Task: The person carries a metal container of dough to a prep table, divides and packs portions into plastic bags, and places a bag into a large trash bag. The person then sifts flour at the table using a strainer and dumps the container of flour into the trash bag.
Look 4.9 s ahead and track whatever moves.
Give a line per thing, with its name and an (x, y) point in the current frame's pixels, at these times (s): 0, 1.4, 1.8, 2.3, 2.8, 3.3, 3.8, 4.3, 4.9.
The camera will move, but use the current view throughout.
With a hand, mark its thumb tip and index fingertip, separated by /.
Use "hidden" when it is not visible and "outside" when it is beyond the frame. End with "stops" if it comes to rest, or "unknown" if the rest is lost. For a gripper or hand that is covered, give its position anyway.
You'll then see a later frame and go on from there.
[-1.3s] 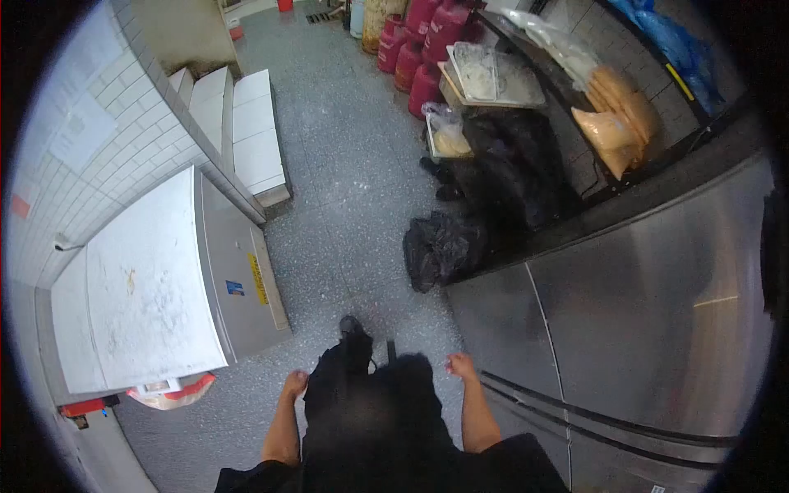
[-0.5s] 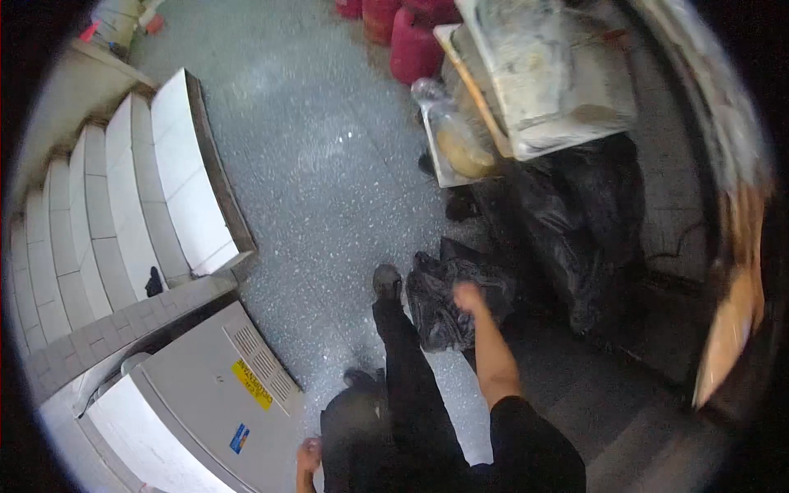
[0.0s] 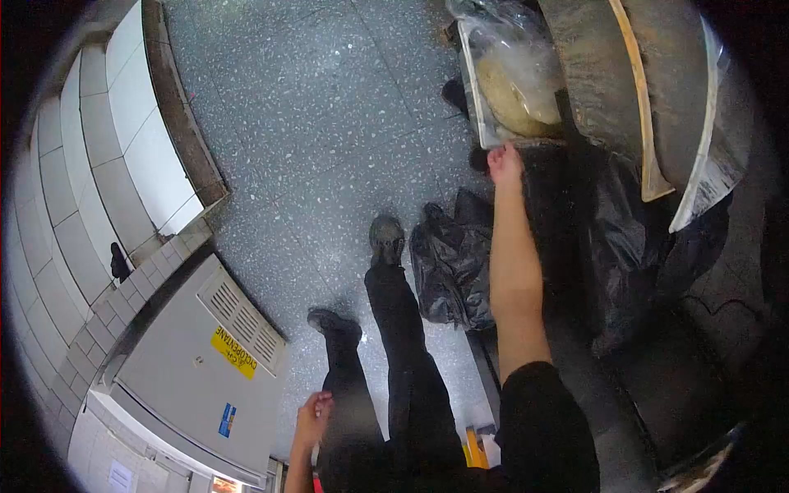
rectangular metal container: (515, 89) (282, 379) outside outside outside outside outside outside outside
left hand: (329, 403)/(328, 396) (270, 468)/(270, 457) outside outside outside outside outside outside outside
right hand: (505, 141)/(502, 145) (405, 417)/(408, 410) outside unknown

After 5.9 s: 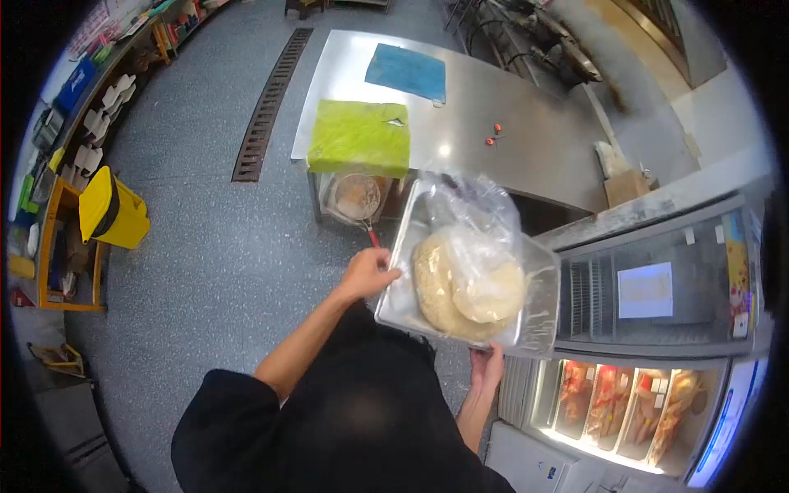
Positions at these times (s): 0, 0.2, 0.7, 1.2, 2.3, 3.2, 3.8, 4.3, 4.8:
rectangular metal container: (466, 271) (498, 224) (524, 158) (523, 119) (492, 143) (508, 151) (501, 164) stops
red-handled scissors: (494, 134) (494, 134) (494, 134) (494, 134) (494, 134) (494, 134) (494, 134) (499, 119) (568, 136)
left hand: (396, 273)/(387, 272) (428, 226)/(419, 225) (464, 160)/(461, 162) (479, 108)/(475, 111) (363, 324)/(366, 325) (376, 297)/(371, 298) (439, 221)/(435, 223) (473, 281)/(471, 287) (471, 223)/(467, 227)
right hand: (496, 341)/(491, 337) (524, 291)/(520, 289) (540, 200)/(535, 202) (538, 153)/(534, 157) (526, 183)/(522, 180) (539, 183)/(534, 189) (559, 108)/(558, 112) (522, 115)/(522, 114) (574, 138)/(576, 143)

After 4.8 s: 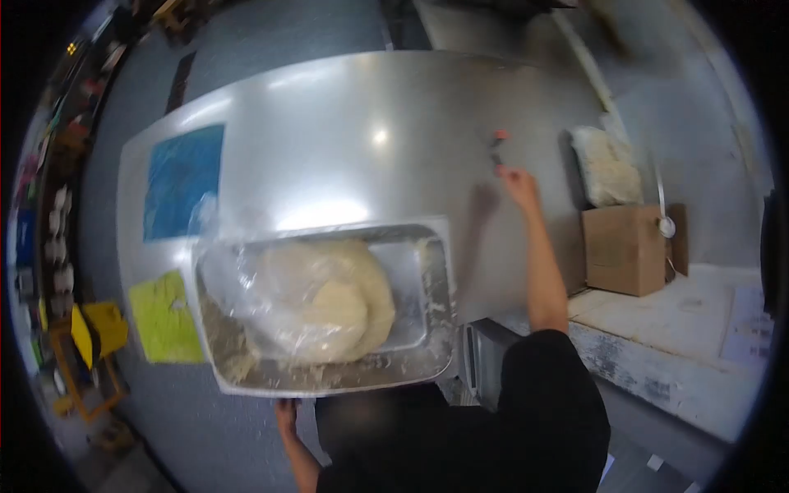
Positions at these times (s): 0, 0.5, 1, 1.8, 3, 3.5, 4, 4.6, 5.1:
open clear plastic bag: (290, 290) (290, 290) (213, 354) (115, 397) (143, 440) (145, 443) (160, 448) (148, 443) (109, 397)
knotted clear bag full of dough: (333, 296) (333, 296) (333, 296) (318, 300) (337, 292) (310, 322) (140, 267) stops
left hand: (292, 394)/(294, 392) (276, 387)/(279, 385) (183, 408)/(166, 381) (104, 434)/(102, 424) (128, 462)/(125, 457) (129, 464)/(128, 460) (142, 468)/(142, 463) (138, 480)/(133, 472) (98, 474)/(83, 455)
right hand: (500, 171)/(509, 177) (289, 258)/(294, 239) (146, 402)/(142, 388) (296, 333)/(311, 323) (341, 327)/(329, 323) (280, 345)/(277, 337) (60, 263)/(66, 274) (129, 364)/(128, 353) (187, 367)/(179, 367)

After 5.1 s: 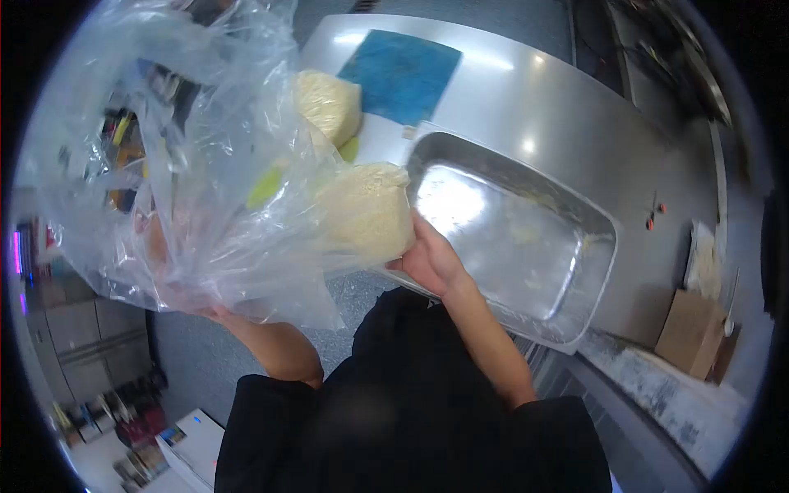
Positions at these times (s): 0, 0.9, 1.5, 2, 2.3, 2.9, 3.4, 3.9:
open clear plastic bag: (222, 197) (542, 243) (553, 259) (537, 271) (538, 287) (559, 294) (527, 277) (557, 249)
left hand: (143, 269)/(143, 223) (435, 179)/(433, 158) (426, 214)/(433, 200) (430, 211)/(436, 202) (494, 262)/(488, 250) (545, 287)/(546, 283) (547, 339)/(558, 335) (437, 273)/(436, 256)
right hand: (421, 210)/(389, 208) (618, 298)/(618, 280) (638, 309)/(635, 292) (626, 324)/(628, 314) (599, 309)/(604, 295) (599, 308)/(611, 294) (530, 308)/(554, 283) (599, 288)/(615, 273)

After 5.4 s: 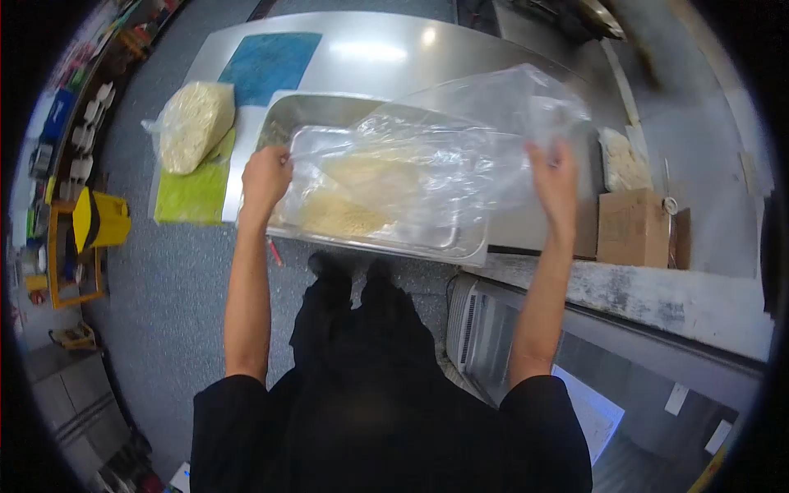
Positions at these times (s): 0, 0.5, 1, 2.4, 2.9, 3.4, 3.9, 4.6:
open clear plastic bag: (438, 154) (427, 143) (469, 120) (253, 71) (253, 71) (253, 71) hidden hidden
knotted clear bag full of dough: (194, 126) (194, 126) (194, 126) (181, 130) (164, 142) (109, 242) (102, 291) (100, 350)
left hand: (287, 163)/(286, 159) (257, 172)/(248, 162) (238, 342)/(230, 334) (224, 380)/(229, 380) (195, 405)/(200, 405) (120, 368)/(121, 367) (163, 389)/(166, 389) (132, 425)/(135, 425)
right hand: (531, 144)/(529, 145) (573, 124)/(559, 131) (513, 19)/(498, 26) (162, 138)/(165, 120) (126, 136)/(131, 124) (81, 231)/(83, 226) (91, 289)/(92, 284) (95, 352)/(95, 346)

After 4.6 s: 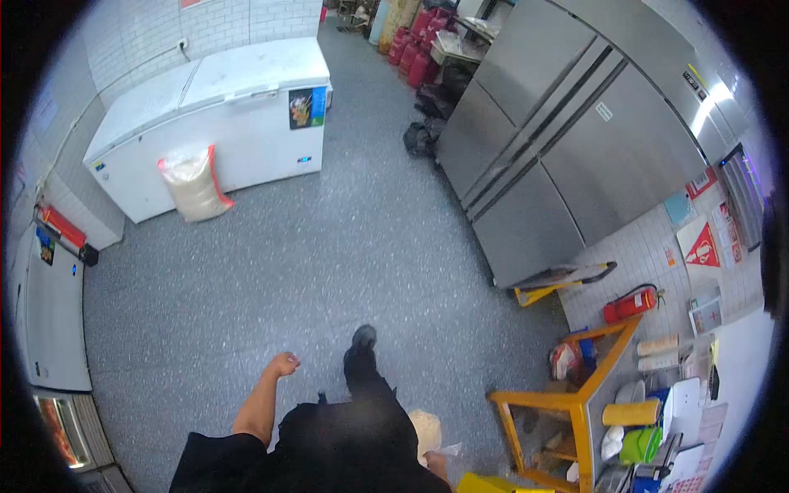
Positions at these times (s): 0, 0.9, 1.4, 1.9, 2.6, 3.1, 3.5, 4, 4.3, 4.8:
knotted clear bag full of dough: (425, 435) (440, 195) (432, 163) (434, 109) (422, 104) (387, 123) (379, 145) (421, 109) stops
black trash bag: (420, 138) (420, 138) (420, 138) (420, 138) (420, 138) (420, 138) (423, 143) (434, 105) (440, 111) (449, 98)
left hand: (298, 364)/(295, 363) (309, 212)/(309, 212) (347, 112)/(345, 115) (356, 92)/(356, 94) (407, 66)/(405, 68) (414, 107)/(413, 107) (419, 128)/(422, 127) (445, 94)/(447, 95) (444, 94)/(456, 92) (460, 85)/(465, 86)
right hand: (422, 456)/(429, 453) (450, 215)/(458, 224) (431, 182)/(434, 192) (437, 123)/(441, 132) (417, 102)/(415, 107) (390, 111)/(385, 113) (376, 133)/(374, 137) (431, 112)/(436, 114) (454, 108)/(456, 110) (457, 103)/(465, 104)

